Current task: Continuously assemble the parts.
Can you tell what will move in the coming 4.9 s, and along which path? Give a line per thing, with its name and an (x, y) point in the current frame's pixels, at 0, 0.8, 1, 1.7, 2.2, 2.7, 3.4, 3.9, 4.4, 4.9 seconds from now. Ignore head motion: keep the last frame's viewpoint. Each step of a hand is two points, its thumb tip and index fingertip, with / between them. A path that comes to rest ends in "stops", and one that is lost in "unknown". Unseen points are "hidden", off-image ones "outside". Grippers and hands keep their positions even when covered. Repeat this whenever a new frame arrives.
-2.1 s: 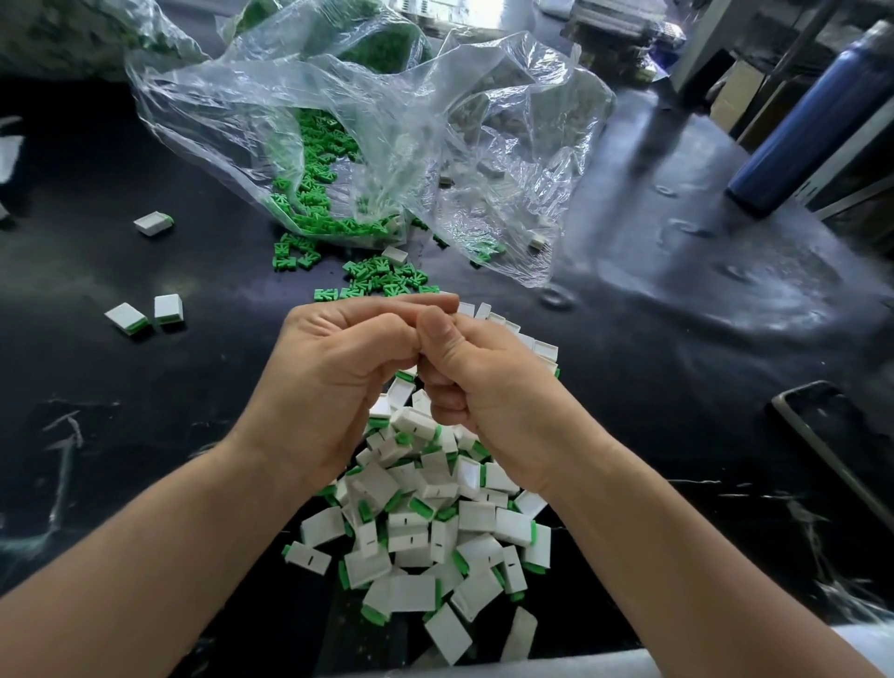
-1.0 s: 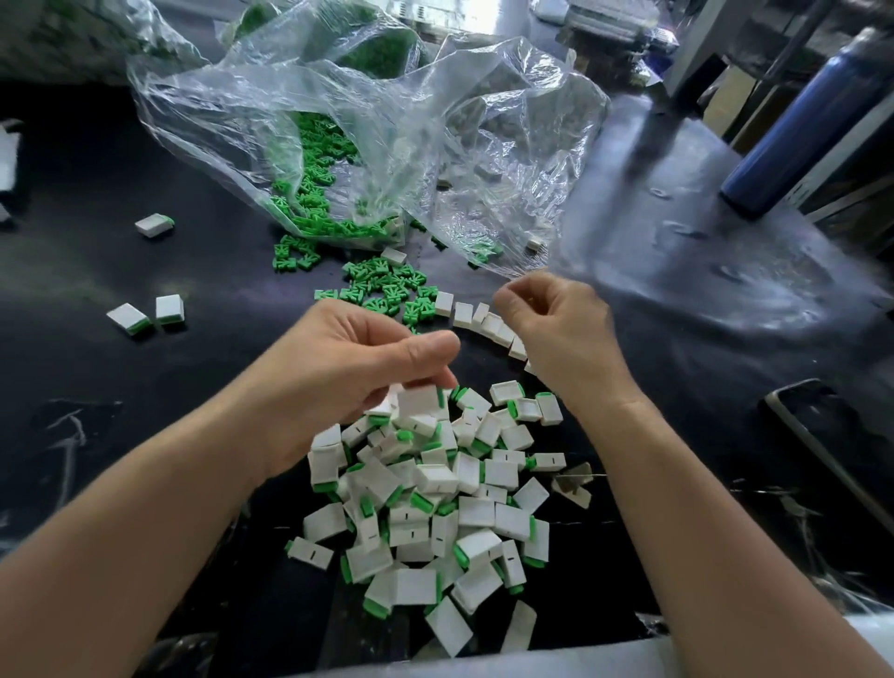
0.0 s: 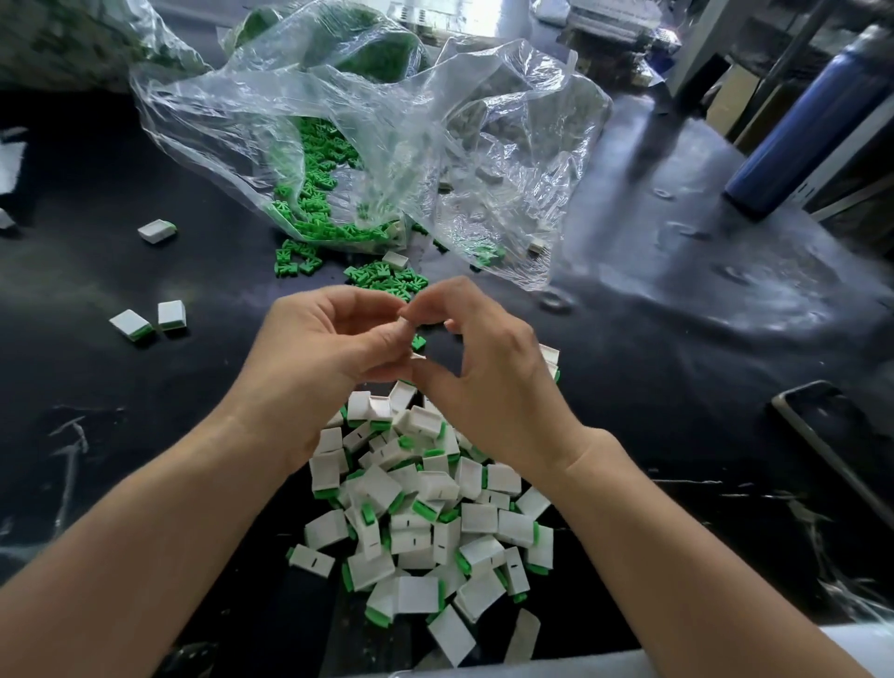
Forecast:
white plastic housing: (457, 318) (398, 321) (405, 322) (415, 326) (414, 328) (414, 331) (424, 343) (428, 320) (433, 328) (434, 333)
green plastic insert: hidden hidden hidden (454, 301) (433, 319) (434, 331) (435, 345) (436, 316) (447, 323) (445, 329)
left hand: (423, 321)/(417, 307) (410, 334)/(423, 294) (420, 335)/(421, 305) (433, 344)/(430, 317) (438, 344)/(438, 318) (447, 347)/(454, 323) (431, 357)/(435, 370) (439, 342)/(455, 346) (454, 353)/(450, 329) (456, 347)/(463, 308)
right hand: (405, 356)/(404, 312) (436, 342)/(420, 346) (428, 349)/(410, 347) (452, 303)/(448, 286) (432, 316)/(429, 302) (430, 330)/(430, 325) (445, 343)/(436, 349) (431, 323)/(433, 310) (453, 305)/(440, 331) (450, 293)/(404, 369)

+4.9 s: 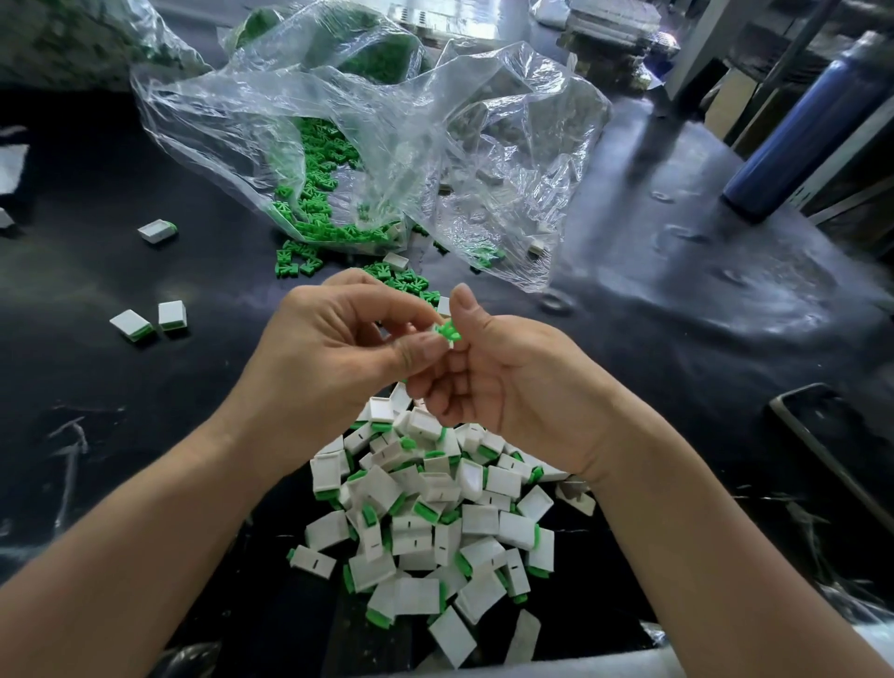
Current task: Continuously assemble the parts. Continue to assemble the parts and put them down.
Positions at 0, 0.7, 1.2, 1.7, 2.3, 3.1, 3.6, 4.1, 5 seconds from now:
white plastic housing: (437, 335) hidden hidden (434, 347) (430, 349) hidden hidden (388, 325) hidden
green plastic insert: (447, 331) (444, 330) (443, 329) (441, 332) (433, 334) hidden hidden (401, 306) hidden
white plastic housing: hidden (468, 318) (468, 318) (468, 318) (468, 318) (468, 318) (468, 318) (468, 318) (461, 298)
left hand: (458, 349)/(465, 310) (457, 364)/(471, 332) (451, 353)/(474, 319) (448, 352)/(471, 316) (439, 342)/(467, 324) (430, 337)/(478, 324) (425, 345)/(473, 332) (385, 311)/(423, 312) (420, 320)/(425, 326)
right hand: (452, 295)/(405, 371) (440, 307)/(421, 365) (433, 299)/(407, 351) (443, 308)/(418, 357) (429, 305)/(413, 370) (422, 305)/(362, 331) (422, 309)/(368, 336) (469, 277)/(448, 316) (446, 303)/(454, 285)

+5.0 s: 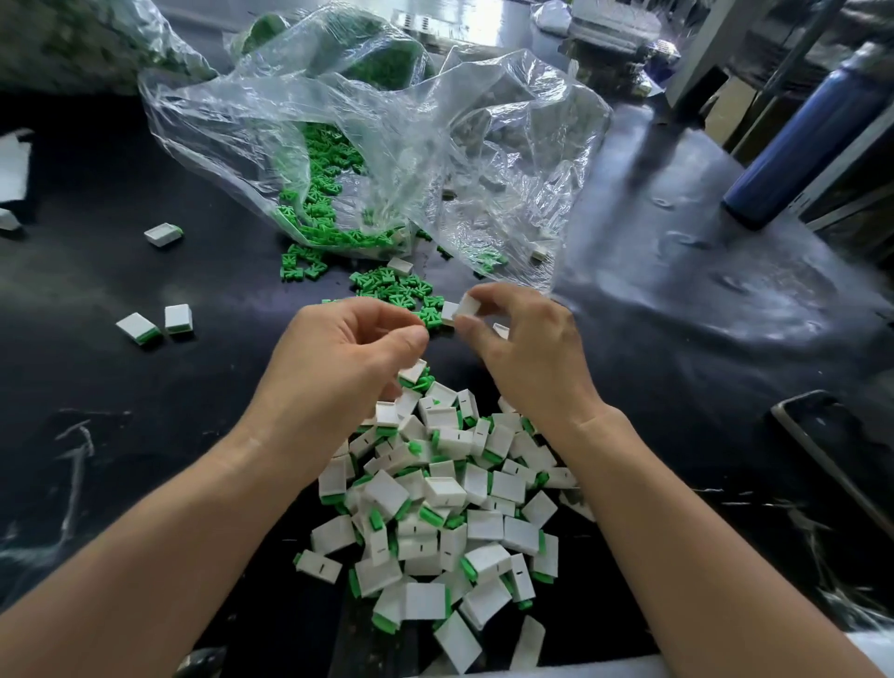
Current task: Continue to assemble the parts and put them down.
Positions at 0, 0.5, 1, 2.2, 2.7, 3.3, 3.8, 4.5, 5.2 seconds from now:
white plastic housing: (468, 305) (397, 303) (409, 315) (429, 335) (427, 331) (432, 348) (447, 323) (442, 337) (438, 348)
green plastic insert: hidden hidden (442, 335) (445, 329) (446, 327) (443, 355) (459, 318) hidden hidden
left hand: (426, 325)/(431, 331) (410, 302)/(408, 307) (423, 316)/(418, 318) (450, 346)/(455, 331) (448, 343)/(447, 332) (446, 364)/(446, 354) (463, 338)/(468, 312) (464, 352)/(475, 325) (440, 347)/(471, 333)
right hand: (451, 309)/(458, 291) (444, 311)/(429, 280) (428, 335)/(427, 310) (436, 331)/(429, 319) (443, 328)/(433, 331) (441, 346)/(432, 348) (468, 291)/(403, 354) (449, 310)/(420, 373) (430, 311)/(422, 372)

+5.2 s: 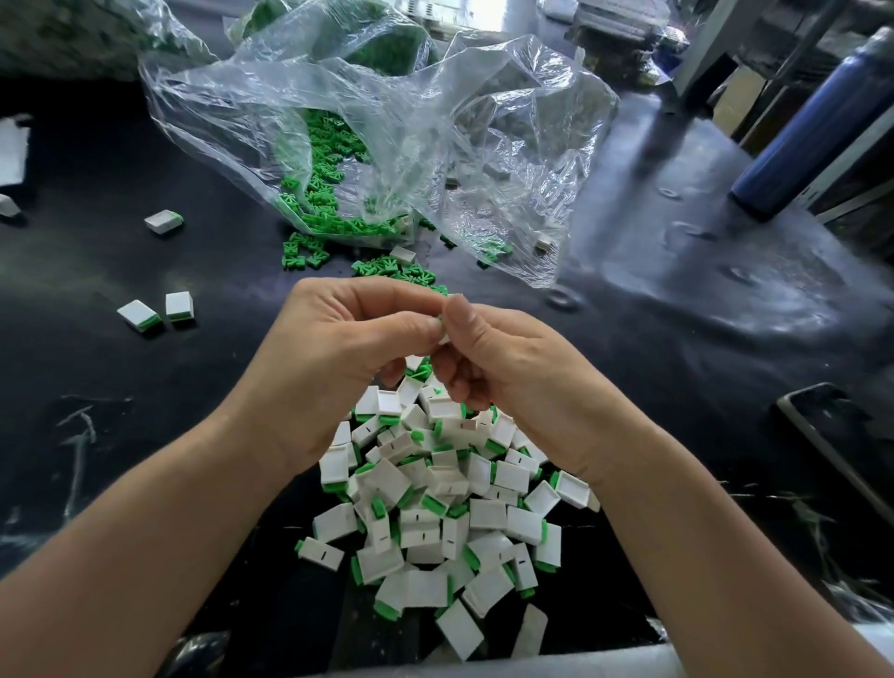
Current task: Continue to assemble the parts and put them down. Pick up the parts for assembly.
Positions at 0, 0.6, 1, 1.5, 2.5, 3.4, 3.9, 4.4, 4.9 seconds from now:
white plastic housing: hidden hidden (500, 319) (499, 322) (498, 326) (419, 298) (428, 317) stops
green plastic insert: (455, 349) (455, 349) (455, 349) (455, 349) (455, 349) (455, 349) (457, 326) (458, 302) (452, 312)
left hand: (445, 334)/(476, 321) (458, 342)/(482, 328) (436, 338)/(473, 326) (461, 335)/(482, 317) (426, 280)/(435, 320) (433, 306)/(424, 293) (449, 328)/(455, 305) (453, 330)/(455, 319) (456, 328)/(454, 315)
right hand: (435, 298)/(425, 360) (433, 294)/(387, 318) (426, 293)/(394, 325) (455, 278)/(431, 355) (484, 326)/(485, 304) (456, 322)/(451, 315) (452, 330)/(441, 324) (463, 291)/(454, 288) (448, 307)/(442, 306)

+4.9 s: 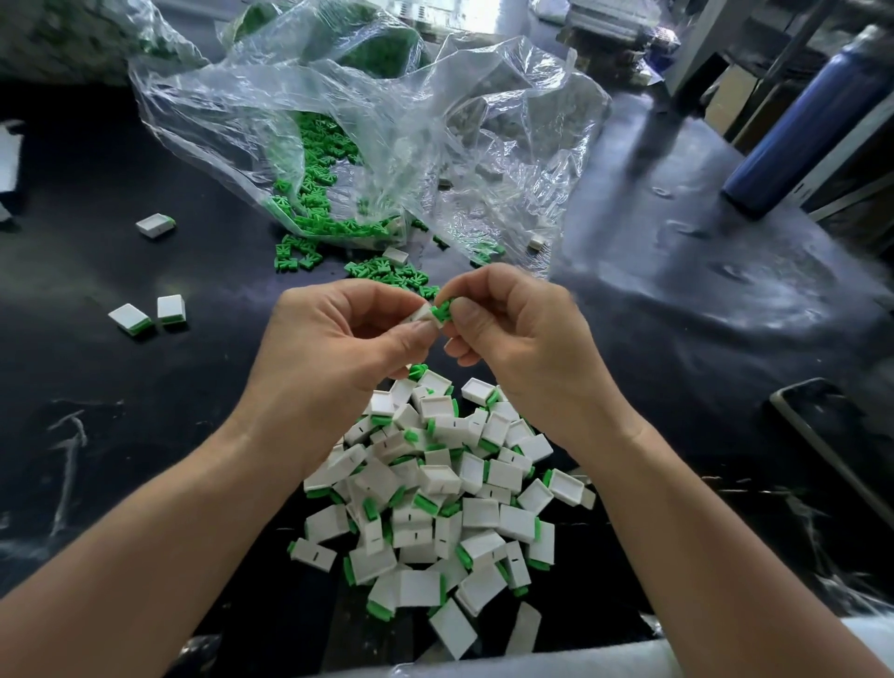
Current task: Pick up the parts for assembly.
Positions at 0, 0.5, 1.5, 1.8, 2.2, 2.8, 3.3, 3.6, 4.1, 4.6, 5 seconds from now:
white plastic housing: (422, 316) (430, 341) (442, 330) (443, 330) (442, 328) (440, 326) (439, 324) (442, 337) (436, 339) hidden hidden
green plastic insert: (441, 312) (442, 342) (448, 322) (450, 322) (449, 320) (448, 317) (447, 315) (445, 319) hidden hidden hidden
left hand: (445, 327)/(443, 314) (444, 355)/(449, 347) (475, 351)/(454, 320) (462, 348)/(456, 321) (459, 333)/(466, 319) (456, 339)/(480, 308) (452, 338)/(469, 303) (439, 332)/(468, 318) (433, 335)/(469, 321) (430, 335)/(472, 333) (423, 338)/(462, 339)
right hand: (438, 307)/(432, 306) (437, 336)/(442, 346) (454, 281)/(384, 353) (454, 284)/(409, 384) (442, 293)/(395, 390) (429, 283)/(420, 372) (426, 273)/(393, 361) (445, 293)/(405, 367) (424, 301)/(394, 361) (420, 300)/(355, 301) (412, 309)/(355, 311)

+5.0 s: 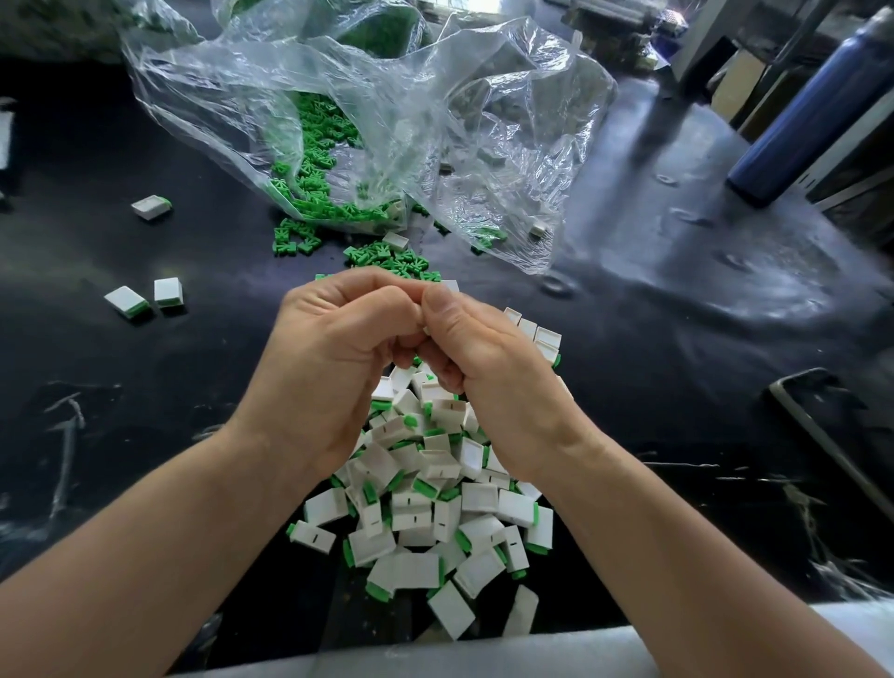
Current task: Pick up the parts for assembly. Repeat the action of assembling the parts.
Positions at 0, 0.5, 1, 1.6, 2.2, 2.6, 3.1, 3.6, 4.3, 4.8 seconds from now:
white plastic housing: hidden hidden (437, 321) (405, 334) (303, 478) stops
green plastic insert: hidden hidden (438, 301) (429, 327) (307, 489) stops
white plastic housing: (527, 328) (527, 328) (527, 328) (527, 328) (468, 306) (434, 293) (397, 279) (422, 298) (426, 314) (424, 307)
green plastic insert: hidden hidden hidden hidden hidden hidden (428, 320) (474, 268) (447, 313) (443, 307)
left hand: (424, 322)/(464, 322) (416, 331)/(447, 327) (440, 324)/(468, 314) (458, 292)/(451, 337) (404, 261)/(415, 277) (453, 308)/(449, 293) (412, 283)/(407, 262) (440, 306)/(442, 295) (453, 321)/(453, 306) (456, 318)/(450, 296)
right hand: (414, 292)/(356, 293) (408, 291)/(352, 304) (428, 277)/(385, 336) (555, 223)/(531, 273) (513, 306)/(511, 308) (427, 289)/(422, 330) (417, 316)/(397, 299) (467, 280)/(460, 252) (438, 319)/(436, 308) (434, 310)/(437, 310)

